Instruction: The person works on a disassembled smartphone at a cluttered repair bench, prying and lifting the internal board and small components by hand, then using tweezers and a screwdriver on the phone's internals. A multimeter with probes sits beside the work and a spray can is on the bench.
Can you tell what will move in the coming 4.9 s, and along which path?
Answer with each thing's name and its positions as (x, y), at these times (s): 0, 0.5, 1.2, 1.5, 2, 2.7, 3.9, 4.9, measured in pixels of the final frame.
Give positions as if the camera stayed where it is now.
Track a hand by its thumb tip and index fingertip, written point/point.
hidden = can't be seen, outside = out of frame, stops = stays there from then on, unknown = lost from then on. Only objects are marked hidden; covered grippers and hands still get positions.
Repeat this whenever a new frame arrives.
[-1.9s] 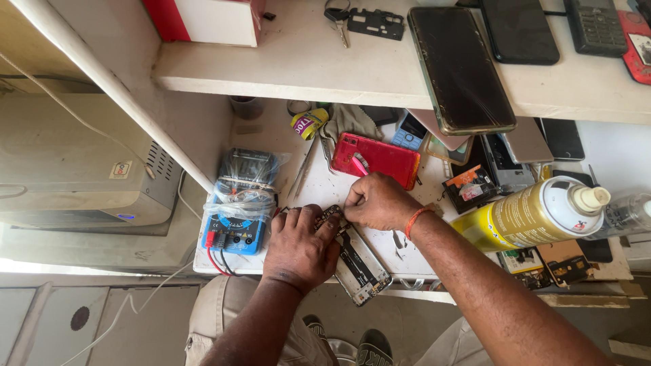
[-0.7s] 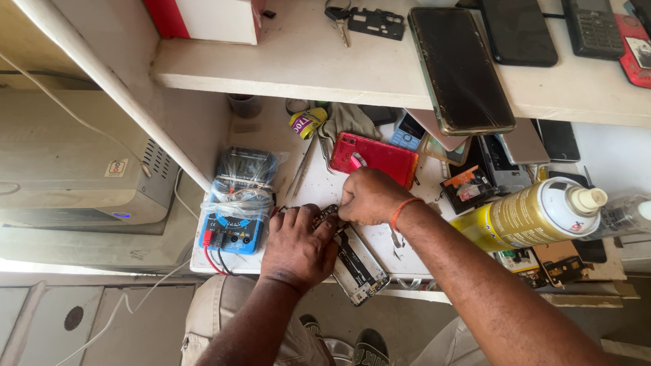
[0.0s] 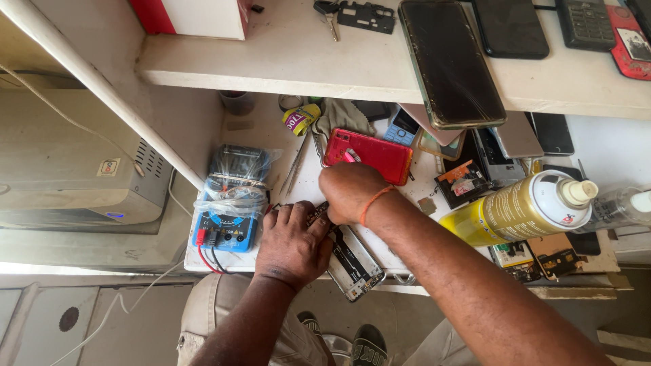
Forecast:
right hand: (342, 208)/(342, 203) (368, 200)/(369, 194) (377, 225)/(373, 218) (374, 227)/(369, 222) stops

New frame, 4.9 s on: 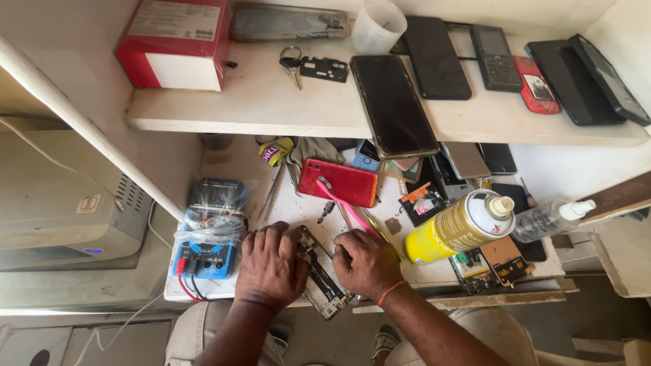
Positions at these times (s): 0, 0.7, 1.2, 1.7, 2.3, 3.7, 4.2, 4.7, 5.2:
right hand: (340, 249)/(339, 243) (341, 246)/(340, 244) (336, 240)/(337, 237) (315, 230)/(314, 226) (315, 231)/(314, 228) (353, 250)/(351, 247) (350, 251)/(346, 248) (353, 243)/(348, 235) (349, 269)/(349, 262)

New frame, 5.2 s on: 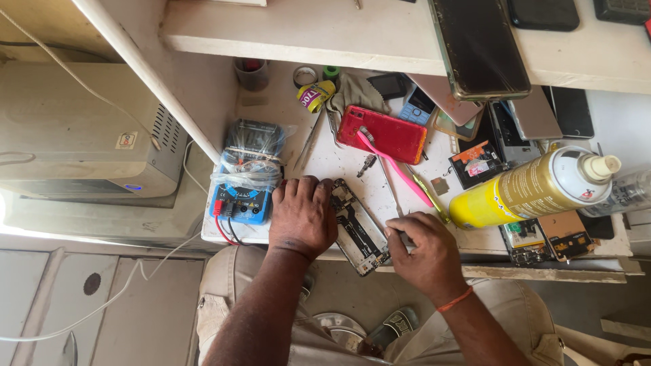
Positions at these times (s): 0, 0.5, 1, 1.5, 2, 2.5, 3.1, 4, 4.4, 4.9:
right hand: (390, 230)/(390, 223) (397, 241)/(397, 237) (399, 244)/(398, 240) (396, 244)/(397, 242) (396, 245)/(397, 243) (393, 243)/(394, 241) (388, 236)/(390, 235) (368, 206)/(371, 205) (362, 196)/(364, 194) (354, 191)/(357, 191)

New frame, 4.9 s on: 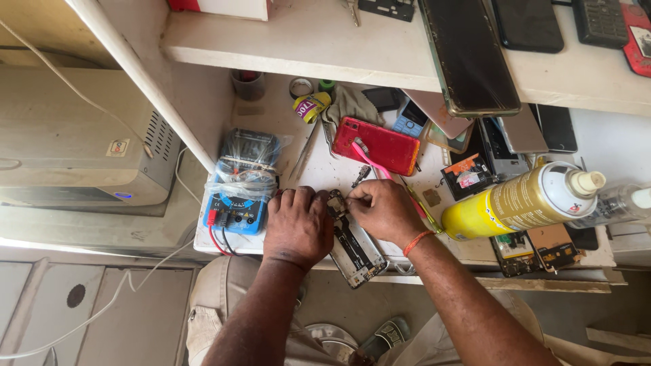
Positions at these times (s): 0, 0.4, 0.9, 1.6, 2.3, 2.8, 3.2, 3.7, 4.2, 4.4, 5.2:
left hand: (327, 216)/(324, 194) (326, 216)/(325, 195) (326, 216)/(326, 192) (326, 216)/(326, 193) (328, 215)/(330, 188) (331, 200)/(326, 197) (332, 201)/(322, 195) stops

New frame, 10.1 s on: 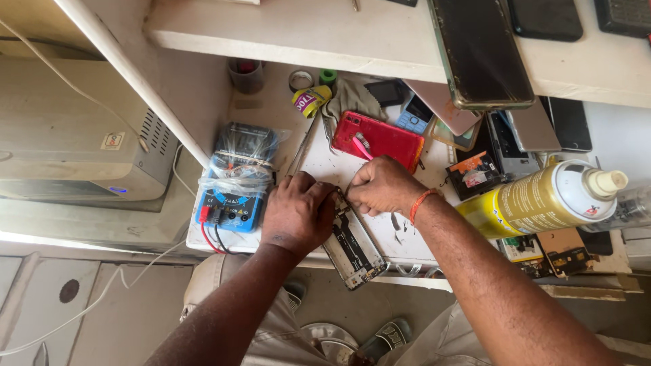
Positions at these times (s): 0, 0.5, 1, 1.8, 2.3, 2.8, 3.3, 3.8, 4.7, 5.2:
disassembled smartphone: (346, 241) (341, 241) (348, 241) (345, 241) (345, 240) (345, 239) (346, 240) (347, 239) (357, 237) (361, 237)
metal tweezers: (301, 147) (301, 147) (301, 147) (301, 147) (308, 160) (304, 153) (389, 197) (403, 221) (383, 213) (384, 213)
left hand: (330, 202)/(331, 191) (331, 197)/(328, 189) (333, 201)/(329, 188) (337, 226)/(333, 190) (335, 225)/(330, 192) (337, 226)/(331, 191) (337, 225)/(330, 186) (337, 223)/(328, 187) (333, 207)/(329, 190) (333, 206)/(330, 194)
right hand: (353, 197)/(354, 200) (355, 218)/(353, 199) (397, 216)/(395, 202) (343, 174)/(335, 161) (313, 160)/(308, 164) (312, 152)/(307, 154) (389, 184)/(381, 170) (384, 212)/(375, 193) (367, 212)/(367, 203) (366, 212)/(366, 202)

